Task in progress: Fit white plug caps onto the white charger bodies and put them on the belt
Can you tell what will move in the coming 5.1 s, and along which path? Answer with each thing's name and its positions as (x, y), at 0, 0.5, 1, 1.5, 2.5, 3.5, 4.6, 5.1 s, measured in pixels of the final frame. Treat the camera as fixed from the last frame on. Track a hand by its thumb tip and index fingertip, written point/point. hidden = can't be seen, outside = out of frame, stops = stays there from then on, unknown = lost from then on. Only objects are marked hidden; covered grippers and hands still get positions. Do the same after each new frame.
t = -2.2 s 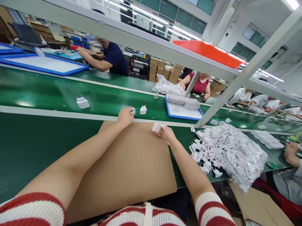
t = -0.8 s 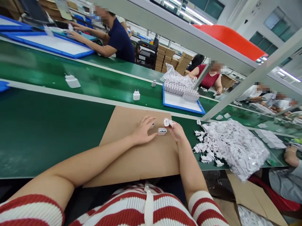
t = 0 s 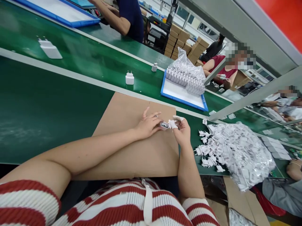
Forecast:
white charger body: hidden hidden hidden hidden (162, 150) (155, 145) (157, 148) (162, 141)
white plug cap: (172, 124) (170, 126) (165, 125) (166, 122) (163, 126) stops
white plug cap: hidden hidden hidden hidden hidden (169, 147) (161, 144) (161, 136)
left hand: (163, 128)/(165, 124) (162, 131)/(163, 125) (163, 130)/(163, 127) (163, 130)/(162, 126) (157, 145)/(167, 142) (159, 150)/(158, 147) (161, 148)/(160, 146) (161, 142)/(162, 135)
right hand: (171, 122)/(172, 118) (168, 125)/(169, 121) (168, 128)/(162, 127) (169, 127)/(165, 127) (200, 134)/(201, 134) (169, 142)/(170, 139) (160, 144)/(158, 138) (194, 153)/(200, 152)

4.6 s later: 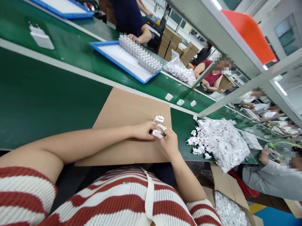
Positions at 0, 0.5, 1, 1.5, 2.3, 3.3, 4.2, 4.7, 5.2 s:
white charger body: (159, 120) (162, 121) (149, 86) (139, 76) (78, 50) stops
white charger body: (157, 134) (167, 131) (157, 92) (143, 81) (80, 60) stops
white charger body: (168, 97) (168, 97) (168, 97) (168, 97) (161, 91) (155, 119) (151, 118) (156, 120) (145, 86)
white plug cap: (160, 118) (164, 119) (151, 84) (139, 73) (76, 45) stops
white plug cap: (159, 132) (167, 129) (158, 90) (145, 79) (84, 63) stops
white plug cap: hidden hidden hidden (188, 134) (180, 134) (164, 122) (156, 118) (158, 118) (145, 84)
left hand: (159, 137)/(157, 136) (158, 133)/(158, 127) (151, 96)/(150, 93) (141, 88)/(136, 83) (154, 94)/(155, 90) (158, 125)/(156, 121) (157, 124)/(155, 121) (158, 124)/(155, 122) (147, 90)/(145, 86)
right hand: (158, 133)/(156, 129) (187, 143)/(192, 142) (187, 136)/(185, 133) (188, 136)/(187, 133) (177, 136)/(179, 129) (163, 121)/(163, 117) (160, 120)/(155, 119) (158, 121)/(159, 112) (181, 131)/(184, 128)

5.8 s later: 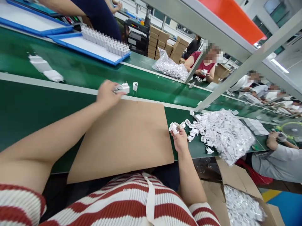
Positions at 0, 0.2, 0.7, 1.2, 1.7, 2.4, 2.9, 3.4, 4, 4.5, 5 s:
white charger body: (117, 89) (136, 122) (126, 123) (129, 121) (131, 124) (133, 124) (110, 77) (32, 62) stops
white charger body: (135, 86) (135, 86) (135, 86) (135, 86) (135, 86) (135, 86) (135, 86) (96, 63) (150, 122) (147, 124) (146, 124)
white plug cap: (174, 128) (158, 127) (135, 121) (135, 120) (136, 122) (134, 121) (110, 74) (26, 56) stops
white plug cap: hidden hidden hidden hidden hidden hidden (180, 122) (171, 117) (164, 121) (149, 122) (148, 121)
left hand: (125, 95)/(120, 90) (146, 124)/(144, 120) (145, 127)/(144, 125) (144, 127)/(142, 125) (146, 127)/(142, 126) (141, 123)/(142, 123) (122, 84)/(117, 83) (103, 63)/(97, 71) (151, 126)/(155, 121) (153, 127)/(153, 124) (153, 127)/(151, 125)
right hand: (172, 128)/(173, 124) (160, 126)/(160, 123) (149, 123)/(142, 121) (148, 124)/(141, 122) (149, 124)/(144, 124) (153, 119)/(158, 107) (180, 123)/(182, 119) (172, 116)/(170, 116) (162, 124)/(166, 118) (156, 123)/(152, 120) (158, 123)/(151, 123)

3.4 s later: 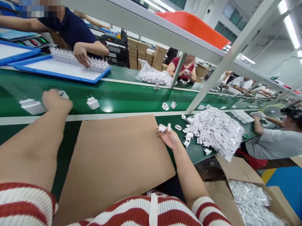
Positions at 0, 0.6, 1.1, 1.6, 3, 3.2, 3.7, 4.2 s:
white charger body: (64, 95) (142, 138) (138, 141) (134, 143) (108, 112) (101, 106) outside outside
white charger body: (165, 106) (165, 106) (165, 106) (165, 106) (165, 106) (165, 106) (124, 108) (138, 147)
white plug cap: (163, 128) (150, 143) (120, 155) (122, 148) (104, 111) (99, 104) outside outside
white plug cap: hidden hidden hidden hidden (176, 130) (174, 127) (165, 133) (152, 142)
left hand: (77, 86)/(73, 94) (144, 141)/(147, 134) (147, 141)/(146, 138) (147, 141)/(145, 140) (115, 109)/(114, 108) (108, 106)/(102, 102) (127, 107)/(124, 103) (145, 145)/(145, 133)
right hand: (164, 125)/(162, 125) (155, 136)/(158, 129) (149, 137)/(144, 135) (151, 136)/(144, 138) (177, 130)/(176, 125) (175, 128)/(173, 124) (162, 132)/(162, 125) (155, 136)/(154, 129)

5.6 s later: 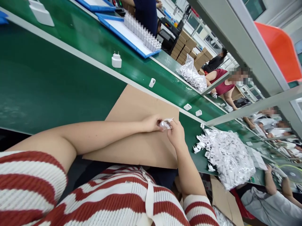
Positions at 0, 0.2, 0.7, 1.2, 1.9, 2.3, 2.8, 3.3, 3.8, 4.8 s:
white charger body: (162, 124) (159, 122) (165, 124) (172, 123) (120, 58) stops
white charger body: (152, 82) (152, 82) (152, 82) (152, 82) (135, 68) (160, 89) (178, 135) (163, 127) (161, 125) (167, 88)
white plug cap: (166, 124) (162, 121) (168, 123) (171, 119) (120, 53) stops
white plug cap: hidden hidden hidden hidden (197, 145) (207, 143) (186, 138) (166, 126) (164, 125) (169, 86)
left hand: (165, 131)/(161, 126) (164, 130)/(162, 126) (164, 130)/(162, 126) (163, 118)/(161, 116) (139, 72)/(129, 63) (155, 83)/(148, 77) (164, 132)/(166, 125) (165, 131)/(161, 129) (164, 131)/(160, 129) (154, 88)/(153, 79)
right hand: (170, 128)/(164, 121) (170, 128)/(163, 121) (168, 127)/(163, 122) (179, 134)/(187, 127) (191, 145)/(193, 142) (196, 138)/(196, 134) (176, 132)/(176, 129) (171, 128)/(165, 126) (170, 128)/(165, 128) (190, 144)/(191, 142)

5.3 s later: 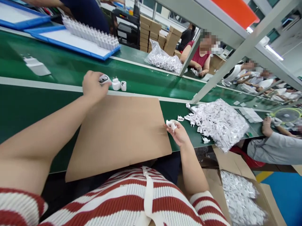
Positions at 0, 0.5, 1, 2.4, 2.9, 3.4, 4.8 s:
white charger body: (104, 79) (143, 122) (140, 123) (111, 80) (99, 80) stops
white charger body: (124, 86) (124, 86) (124, 86) (124, 86) (91, 74) (144, 122) (142, 121)
white plug cap: (171, 125) (153, 123) (140, 121) (110, 76) (98, 75) stops
white plug cap: hidden hidden hidden (179, 117) (174, 118) (164, 121) (148, 119)
left hand: (114, 87)/(108, 81) (148, 128)/(146, 122) (147, 127)/(143, 125) (108, 83)/(95, 67) (102, 83)/(96, 82) (151, 123)/(143, 124) (149, 124)/(145, 125)
right hand: (170, 124)/(170, 122) (155, 121)/(156, 117) (148, 122)/(141, 119) (177, 115)/(177, 113) (174, 116)/(173, 116) (163, 122)/(163, 117) (154, 121)/(149, 121)

